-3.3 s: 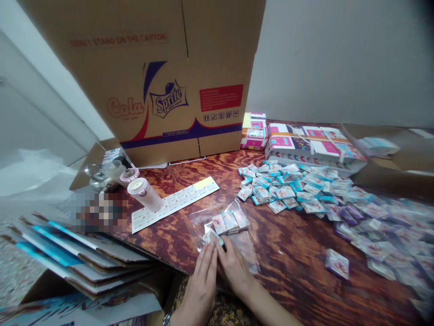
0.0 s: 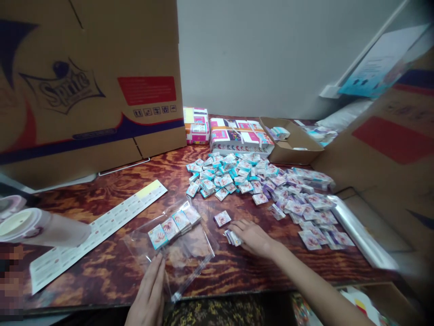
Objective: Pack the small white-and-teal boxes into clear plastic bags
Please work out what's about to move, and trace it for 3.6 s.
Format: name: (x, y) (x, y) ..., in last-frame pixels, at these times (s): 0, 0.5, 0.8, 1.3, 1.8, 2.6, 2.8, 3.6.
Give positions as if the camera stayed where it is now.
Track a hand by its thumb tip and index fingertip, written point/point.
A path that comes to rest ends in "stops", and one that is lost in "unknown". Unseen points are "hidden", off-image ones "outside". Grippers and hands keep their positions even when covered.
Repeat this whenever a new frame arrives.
small stack of white-and-purple boxes: (233, 237) (234, 238) (232, 238) (232, 238) (230, 238) (190, 277) (167, 269) (148, 265)
right hand: (244, 242)/(230, 230) (244, 247)/(234, 229) (241, 247)/(233, 235) (240, 249)/(232, 238) (239, 251)/(232, 237) (205, 285)/(190, 275) (182, 280)/(162, 273) (168, 268)/(150, 260)

